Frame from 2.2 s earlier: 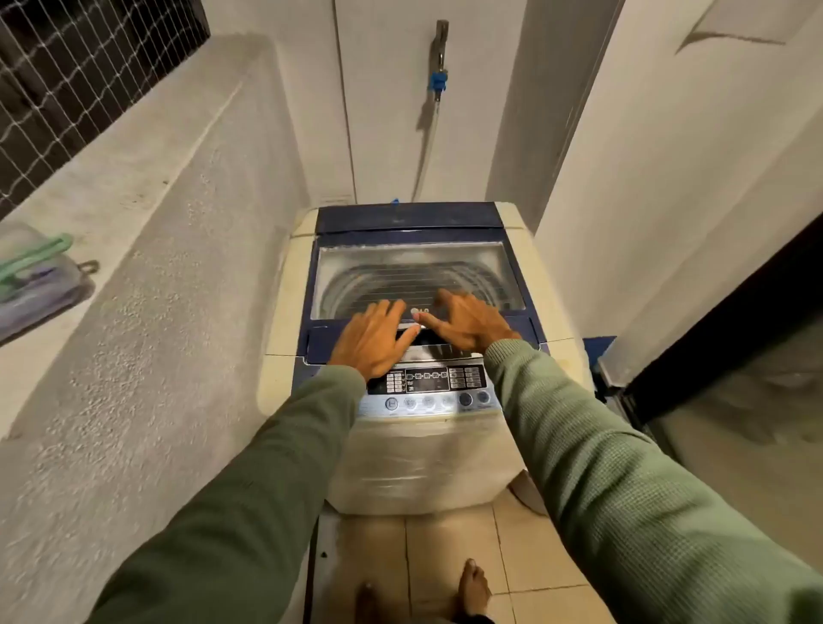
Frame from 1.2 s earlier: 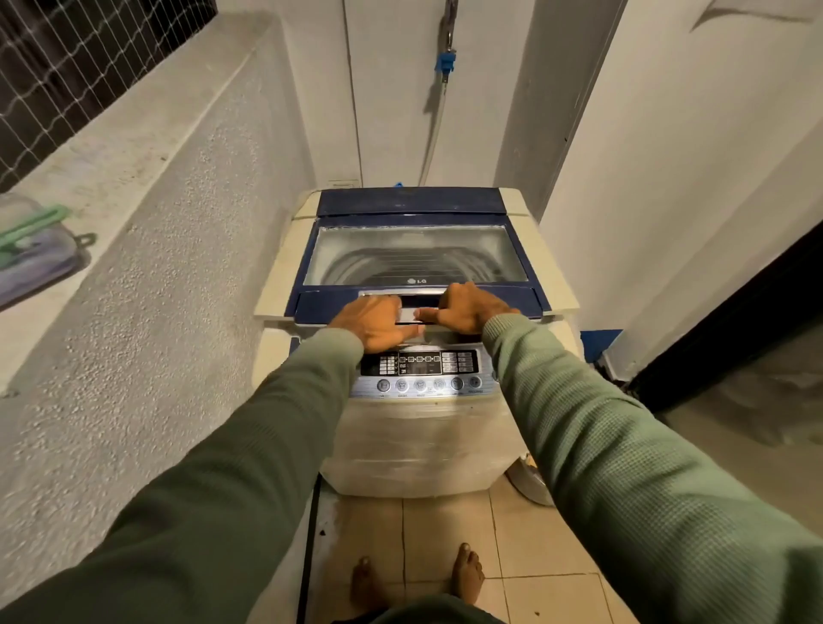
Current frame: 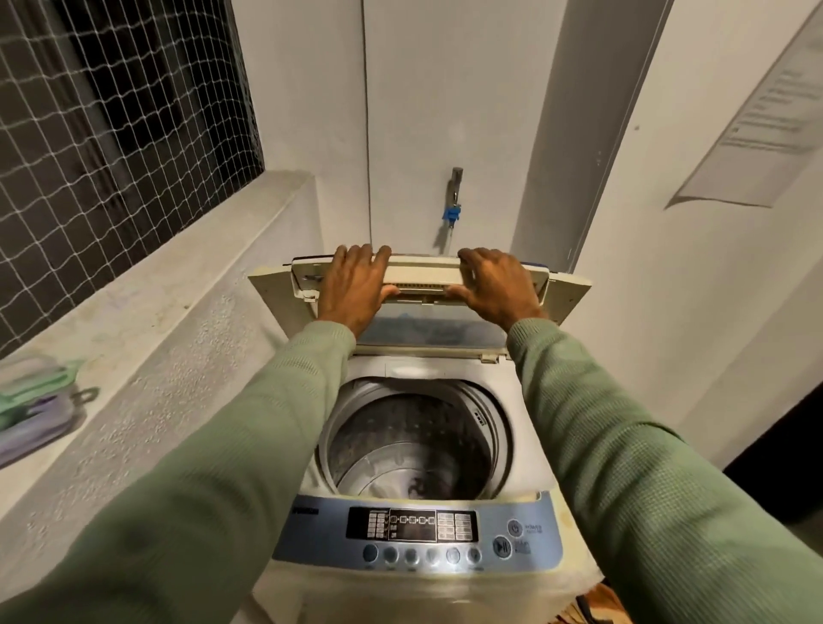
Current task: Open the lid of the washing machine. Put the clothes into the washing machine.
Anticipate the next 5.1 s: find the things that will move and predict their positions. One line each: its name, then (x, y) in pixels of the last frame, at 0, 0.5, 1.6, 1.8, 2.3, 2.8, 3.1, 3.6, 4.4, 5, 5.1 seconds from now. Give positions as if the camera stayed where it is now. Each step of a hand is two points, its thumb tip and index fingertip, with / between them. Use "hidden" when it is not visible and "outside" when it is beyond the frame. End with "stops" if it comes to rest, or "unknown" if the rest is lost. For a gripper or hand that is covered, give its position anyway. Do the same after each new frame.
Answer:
washing machine lid: (422, 309) (416, 301) (424, 294) (424, 294) (422, 292) (406, 292) stops
left hand: (395, 288)/(382, 248) (394, 267)/(383, 217) (384, 249)/(385, 203) (383, 249)/(384, 204) (387, 257)/(387, 207) (415, 283)/(416, 232) (466, 305)/(471, 252) (581, 370)/(585, 314) (636, 456)/(641, 410) (643, 521)/(638, 479) (635, 535)/(629, 495)
right hand: (446, 289)/(461, 259) (453, 272)/(467, 240) (452, 244)/(456, 205) (452, 244)/(456, 205) (454, 264)/(461, 215) (471, 280)/(477, 238) (516, 305)/(522, 267) (640, 372)/(638, 340) (676, 461)/(676, 437) (671, 535)/(669, 511) (664, 547)/(662, 524)

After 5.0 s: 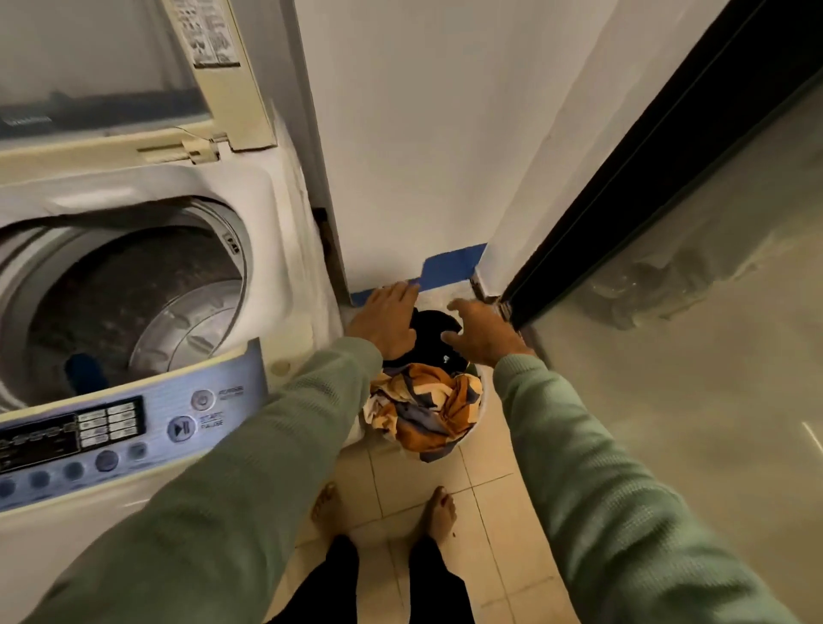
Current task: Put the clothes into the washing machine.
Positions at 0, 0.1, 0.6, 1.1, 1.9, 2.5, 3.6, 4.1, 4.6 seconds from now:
black garment: (431, 341) (431, 341) (431, 341) (416, 333) (436, 349) (461, 341) (458, 135) (365, 48) (31, 42)
left hand: (413, 327)/(415, 280) (413, 339)/(413, 298) (418, 361)/(411, 332) (410, 366)/(400, 339) (411, 364)/(406, 324) (427, 358)/(421, 305) outside unknown
right hand: (443, 333)/(451, 305) (443, 342)/(449, 317) (428, 359)/(437, 340) (417, 357)/(430, 333) (470, 351)/(460, 342) (500, 304)/(489, 296) (489, 172)/(484, 52) (452, 108)/(431, 106) outside

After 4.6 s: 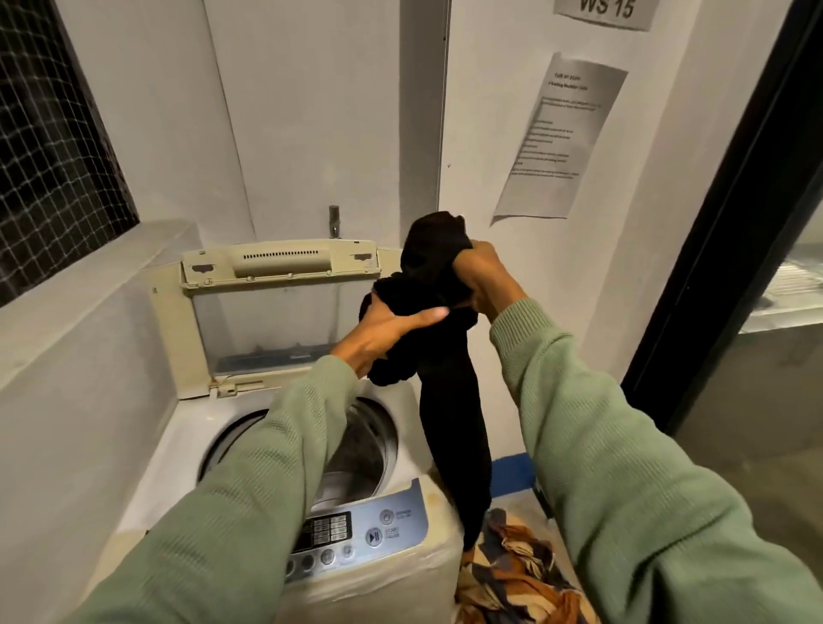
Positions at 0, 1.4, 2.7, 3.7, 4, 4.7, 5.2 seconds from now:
black garment: (435, 337) (316, 336) (309, 475) (340, 493) stops
left hand: (446, 313)/(406, 284) (255, 332)/(255, 322) (276, 432)/(277, 424) (321, 427)/(330, 416) (364, 422)/(377, 413) (520, 484)/(531, 471) (526, 495)/(533, 485)
right hand: (448, 256)/(439, 252) (364, 288)/(359, 293) (316, 429)/(319, 427) (341, 416)/(336, 419) (388, 416)/(380, 419) (537, 476)/(535, 473) (557, 491)/(558, 486)

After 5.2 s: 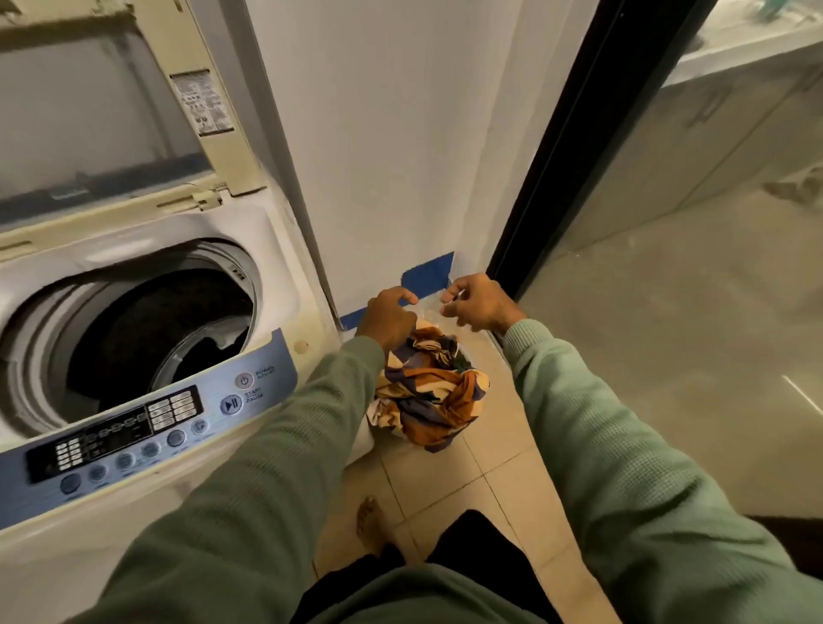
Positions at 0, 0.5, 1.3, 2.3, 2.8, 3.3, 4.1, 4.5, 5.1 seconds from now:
orange and purple patterned sheet: (428, 389) (428, 389) (417, 383) (432, 342) (430, 240) (431, 222) (492, 168) (424, 206) (429, 90)
left hand: (409, 319)/(417, 307) (422, 363)/(424, 353) (427, 407)/(414, 390) (468, 315)/(427, 258) (432, 142)/(405, 96) (424, 45)/(394, 20) (400, 78)/outside (457, 35)/outside outside
right hand: (441, 309)/(444, 303) (454, 370)/(452, 360) (450, 399)/(471, 369) (425, 251)/(430, 258) (487, 224)/(469, 156) (454, 219)/(461, 190) outside outside (428, 263)/(487, 177)

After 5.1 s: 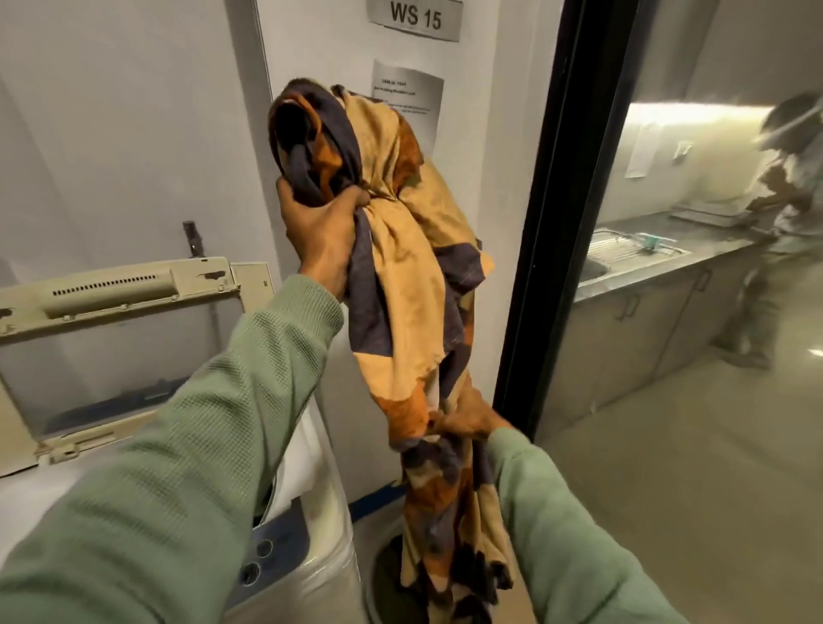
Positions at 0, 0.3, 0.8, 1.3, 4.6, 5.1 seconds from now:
orange and purple patterned sheet: (411, 322) (401, 325) (383, 359) (389, 356) (131, 432) (181, 497)
left hand: (363, 196)/(317, 178) (339, 178)/(303, 181) (276, 243)/(223, 249) (397, 290)/(319, 254) (24, 402)/outside unknown
right hand: (415, 428)/(454, 369) (429, 432)/(453, 407) (476, 307)/(470, 304) (408, 245)/(404, 233) unknown

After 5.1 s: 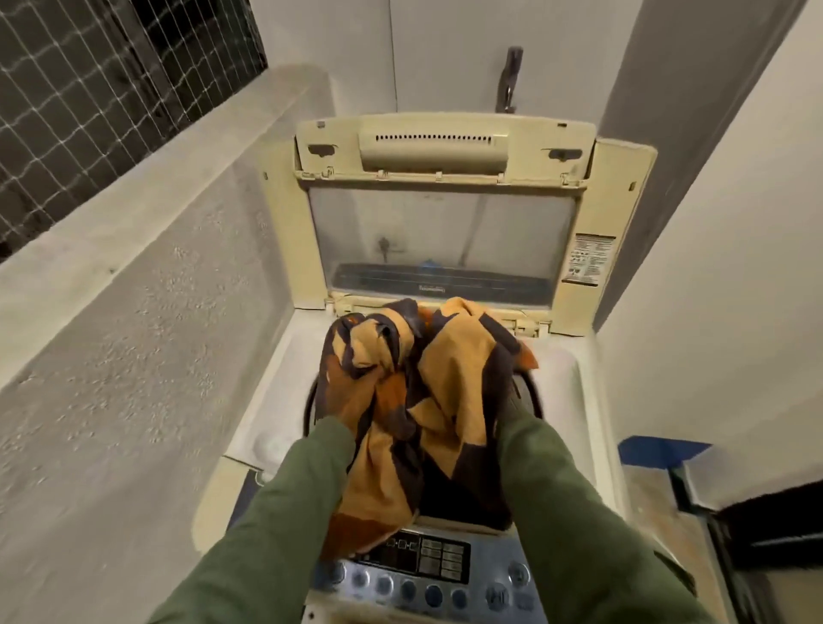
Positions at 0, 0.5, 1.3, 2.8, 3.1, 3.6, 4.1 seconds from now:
orange and purple patterned sheet: (428, 407) (434, 441) (418, 442) (430, 435) stops

